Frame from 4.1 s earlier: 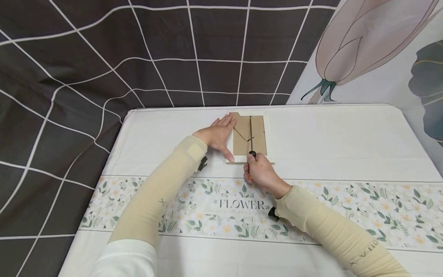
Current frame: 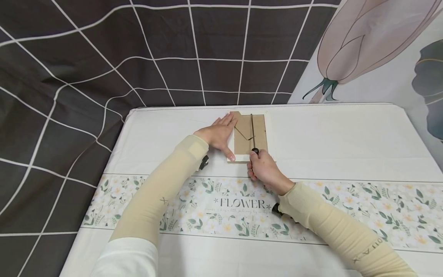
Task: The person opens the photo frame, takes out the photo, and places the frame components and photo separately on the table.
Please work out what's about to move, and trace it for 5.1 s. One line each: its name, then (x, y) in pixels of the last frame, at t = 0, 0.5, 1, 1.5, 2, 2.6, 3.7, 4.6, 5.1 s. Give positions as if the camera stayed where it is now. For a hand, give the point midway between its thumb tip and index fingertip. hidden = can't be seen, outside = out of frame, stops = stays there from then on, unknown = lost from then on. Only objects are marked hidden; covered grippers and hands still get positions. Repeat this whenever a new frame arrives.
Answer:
black-handled screwdriver: (255, 147) (256, 150) (269, 150) (266, 157) (263, 157) (267, 152) (275, 137) (272, 125) (270, 122)
right hand: (253, 157) (255, 163) (276, 167) (275, 167) (271, 167) (274, 161) (285, 141) (284, 127) (281, 122)

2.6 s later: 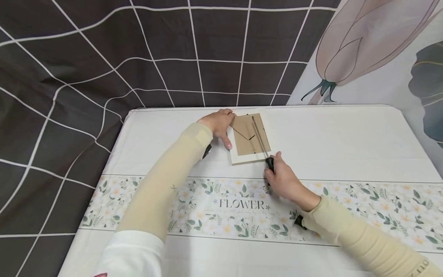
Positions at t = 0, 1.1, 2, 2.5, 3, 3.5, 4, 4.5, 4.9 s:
black-handled screwdriver: (266, 152) (274, 138) (271, 126) (269, 123) (277, 123) (279, 149) (275, 153) (271, 152) (271, 154)
left hand: (236, 130) (233, 145) (235, 152) (242, 154) (234, 135) (241, 138) unknown
right hand: (273, 161) (284, 142) (282, 128) (280, 123) (284, 129) (286, 163) (282, 166) (278, 164) (276, 166)

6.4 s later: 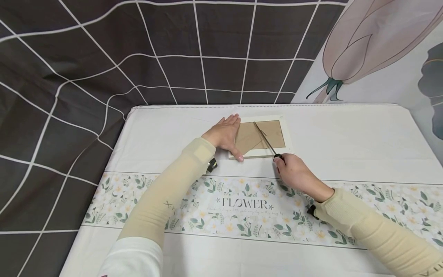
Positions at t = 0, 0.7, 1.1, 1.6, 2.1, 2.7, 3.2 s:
black-handled screwdriver: (275, 152) (274, 152) (274, 152) (274, 152) (273, 151) (292, 147) (322, 146)
right hand: (281, 164) (279, 163) (279, 163) (278, 163) (279, 162) (301, 153) (331, 152)

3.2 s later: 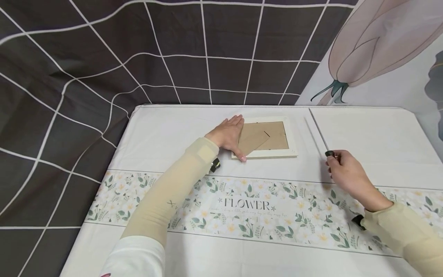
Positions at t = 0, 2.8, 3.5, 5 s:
black-handled screwdriver: (327, 148) (377, 153) stops
right hand: (335, 154) (392, 164) (318, 152) (293, 149)

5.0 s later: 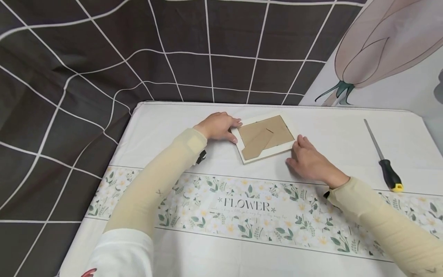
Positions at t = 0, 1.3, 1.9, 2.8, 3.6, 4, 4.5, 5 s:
left hand: (243, 133) (242, 153) (248, 160) (259, 165) (243, 139) (245, 154) (248, 154) (248, 149)
right hand: (296, 150) (299, 134) (296, 127) (289, 120) (293, 120) (293, 117) (289, 113) (286, 114)

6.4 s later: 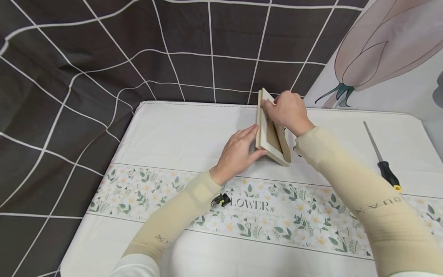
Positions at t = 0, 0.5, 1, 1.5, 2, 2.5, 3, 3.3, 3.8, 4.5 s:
cream photo frame: (272, 129) (276, 129) (280, 128) (282, 125) (281, 124) (290, 129) (301, 131) (307, 136) (312, 137) (313, 137)
left hand: (266, 138) (267, 138) (263, 144) (267, 140) (267, 135) (277, 138) (286, 137) (290, 139) (297, 141) (301, 142)
right hand: (273, 108) (274, 106) (280, 105) (290, 103) (300, 103) (316, 107) (319, 120) (324, 127) (333, 132) (333, 135)

